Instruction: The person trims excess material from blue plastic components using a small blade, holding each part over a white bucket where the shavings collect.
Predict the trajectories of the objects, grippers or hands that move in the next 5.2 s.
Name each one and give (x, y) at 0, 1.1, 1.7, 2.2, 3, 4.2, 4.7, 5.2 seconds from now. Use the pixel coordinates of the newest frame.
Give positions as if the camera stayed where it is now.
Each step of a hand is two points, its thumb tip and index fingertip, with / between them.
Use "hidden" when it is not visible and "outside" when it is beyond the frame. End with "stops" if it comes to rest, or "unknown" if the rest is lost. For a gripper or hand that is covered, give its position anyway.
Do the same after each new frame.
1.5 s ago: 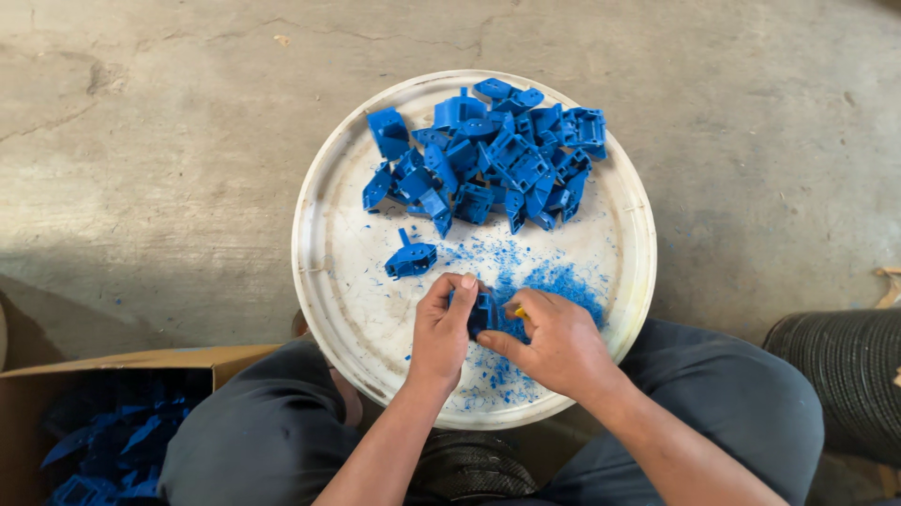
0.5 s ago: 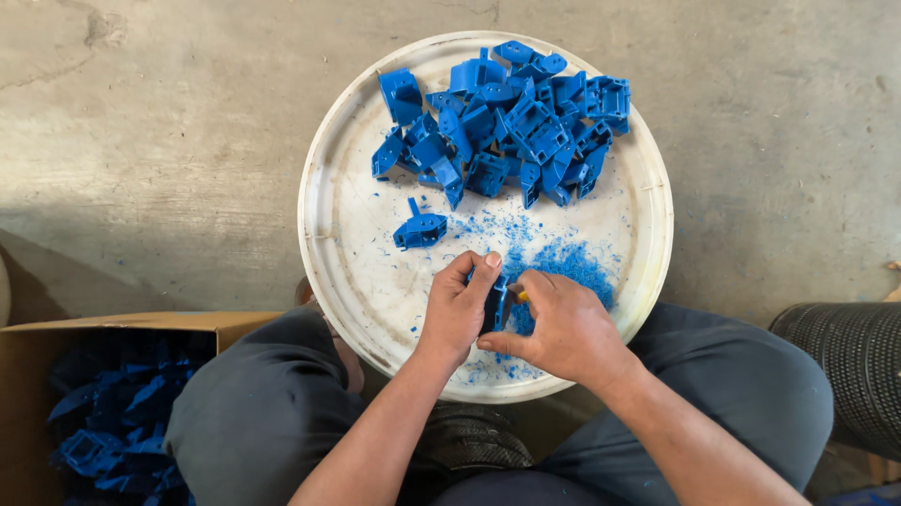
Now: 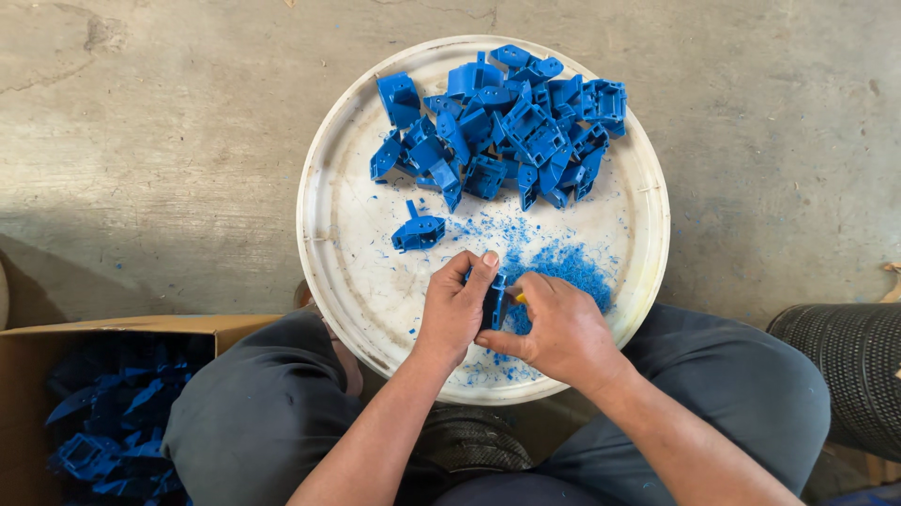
blue plastic component: (494, 302) (492, 298) (492, 301) (490, 298) (487, 284) (500, 312) (489, 291) (484, 290)
yellow utility knife: (522, 298) (517, 312) (518, 305) (514, 318) (526, 305) (521, 284) (510, 322) (527, 293)
left hand: (491, 256)/(490, 285) (487, 252)/(487, 284) (488, 250)/(489, 283) (481, 247)/(485, 276) (454, 255)/(462, 262) (497, 262)/(496, 281) (475, 242)/(473, 270) (477, 247)/(471, 262)
right hand: (480, 345)/(518, 301) (479, 339)/(516, 312) (479, 349)/(519, 306) (478, 344)/(518, 321) (488, 316)/(525, 317) (523, 280)/(534, 283) (509, 319)/(523, 315) (485, 326)/(513, 289)

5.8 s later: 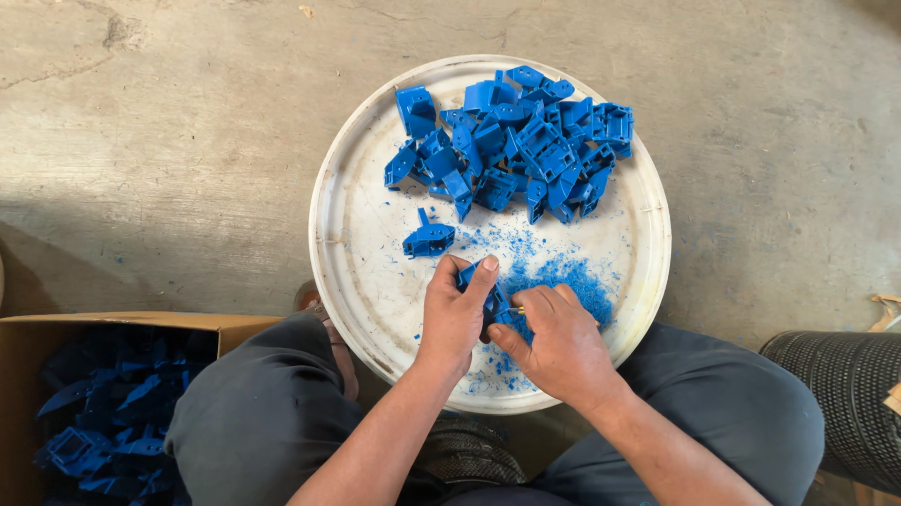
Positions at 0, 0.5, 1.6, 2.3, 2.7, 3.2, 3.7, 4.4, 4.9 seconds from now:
blue plastic component: (487, 301) (489, 304) (499, 313) (485, 312) (491, 312) (466, 327) (470, 331) (465, 331) (462, 329)
yellow utility knife: (522, 309) (531, 309) (528, 322) (525, 327) (515, 315) (534, 412) (495, 362) (475, 363) (482, 350)
left hand: (490, 261)/(478, 280) (488, 259)/(476, 283) (507, 270)/(494, 287) (491, 283)/(482, 290) (467, 304)/(486, 304) (451, 302)/(459, 303) (465, 308)/(459, 308) (455, 311)/(448, 309) (449, 305)/(445, 306)
right hand: (489, 333)/(515, 303) (488, 343)/(518, 307) (484, 355)/(529, 331) (496, 335)/(519, 334) (498, 324)/(498, 328) (533, 406)/(504, 385) (504, 383)/(487, 353) (486, 381)/(463, 362) (489, 372)/(483, 337)

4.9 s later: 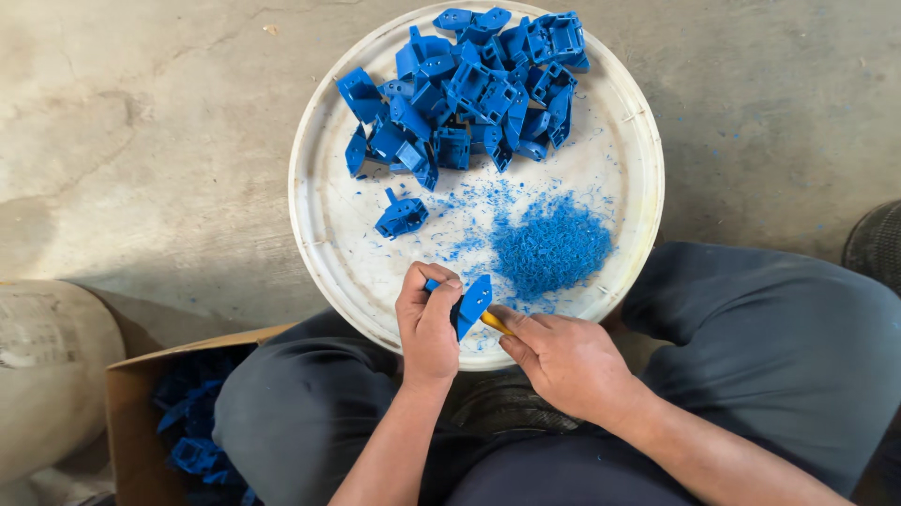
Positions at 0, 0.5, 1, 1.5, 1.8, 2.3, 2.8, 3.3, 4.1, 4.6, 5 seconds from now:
yellow utility knife: (496, 322) (494, 330) (497, 315) (496, 325) (493, 329) (503, 311) (491, 328) (491, 326) (482, 336) (494, 334) (498, 326)
left hand: (453, 284)/(449, 287) (451, 279)/(449, 283) (449, 282)/(446, 288) (451, 280)/(447, 280) (455, 278)/(448, 263) (453, 276)/(451, 282) (455, 280)/(451, 288) (453, 282)/(446, 291) stops
right hand: (504, 342)/(496, 309) (503, 345)/(496, 310) (506, 335)/(501, 302) (507, 346)/(502, 320) (502, 349)/(494, 325) (511, 332)/(508, 322) (497, 343)/(503, 346) (501, 343)/(501, 334) (501, 362)/(486, 321) (501, 355)/(486, 317) (506, 344)/(499, 315)

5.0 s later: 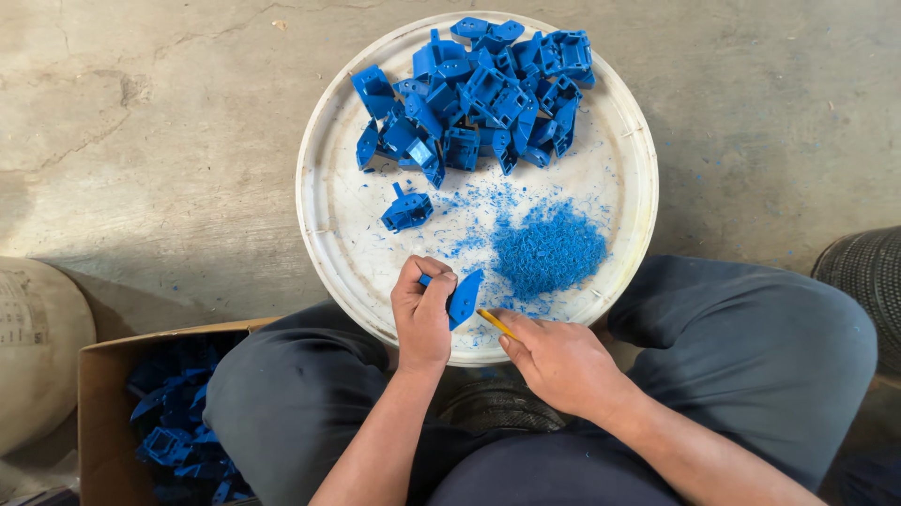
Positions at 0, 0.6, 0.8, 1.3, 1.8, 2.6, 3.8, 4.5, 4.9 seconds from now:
blue plastic component: (462, 298) (498, 299) (503, 309) (476, 315) stops
yellow utility knife: (497, 323) (536, 282) (538, 286) (515, 324) (508, 331) (509, 320) stops
left hand: (448, 277)/(442, 284) (494, 283)/(504, 282) (520, 338)/(506, 291) (501, 357)/(498, 302) (501, 359)/(503, 307) (515, 337)/(500, 300) (510, 338)/(495, 289) (511, 342)/(499, 293) (513, 338)/(499, 296)
right hand: (505, 340)/(498, 312) (521, 305)/(528, 313) (528, 304)/(534, 302) (524, 333)/(519, 315) (513, 343)/(515, 324) (523, 334)/(516, 309) stops

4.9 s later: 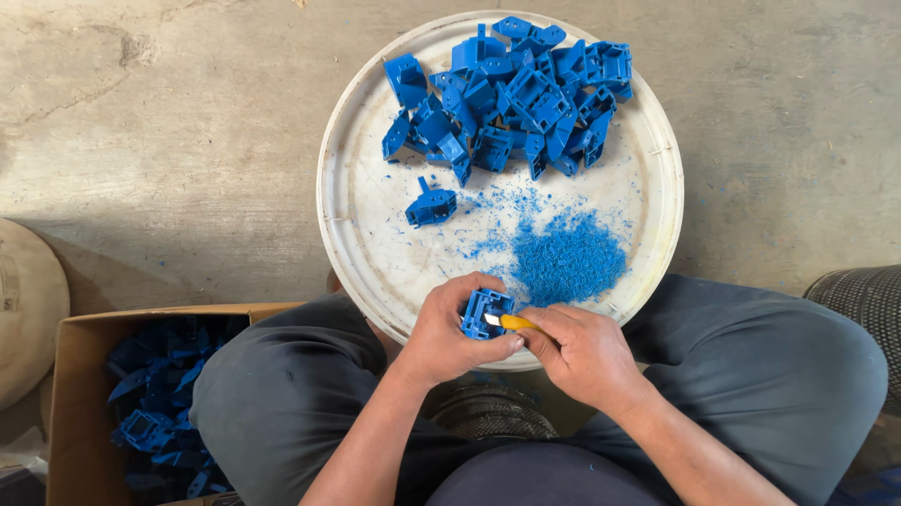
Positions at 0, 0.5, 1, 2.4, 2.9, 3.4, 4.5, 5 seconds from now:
left hand: (520, 343)/(506, 299) (519, 326)/(501, 287) (503, 327)/(504, 287) (512, 332)/(500, 290) (530, 324)/(502, 287) (535, 329)/(501, 285) (529, 326)/(503, 292) (529, 324)/(506, 289)
right hand: (524, 334)/(520, 313) (527, 318)/(523, 307) (529, 319)/(529, 311) (524, 322)/(520, 298) (535, 323)/(521, 296) (538, 320)/(531, 322) (538, 327)/(526, 322) (530, 322)/(523, 306)

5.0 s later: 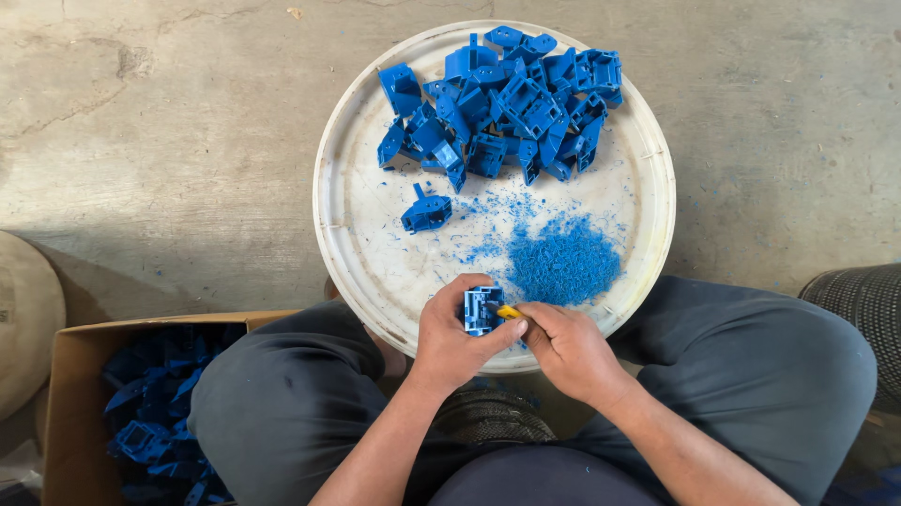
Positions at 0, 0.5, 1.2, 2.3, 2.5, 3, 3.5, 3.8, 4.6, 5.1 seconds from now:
yellow utility knife: (510, 312) (513, 314) (513, 313) (511, 313) (511, 313) (510, 315) (506, 330) (507, 324) (509, 329) (506, 321)
left hand: (522, 326)/(499, 292) (517, 330)/(498, 290) (514, 333)/(499, 292) (515, 333)/(498, 292) (515, 333)/(498, 292) (514, 331)/(498, 291) (505, 344)/(499, 305) (503, 340)/(494, 298) (509, 352)/(503, 308) (511, 341)/(498, 299)
right hand: (524, 324)/(516, 309) (523, 325)/(517, 306) (518, 324)/(520, 300) (518, 324)/(520, 301) (518, 324)/(520, 300) (521, 325)/(516, 302) (515, 334)/(524, 343) (515, 328)/(509, 322) (513, 342)/(513, 322) (513, 330)/(511, 316)

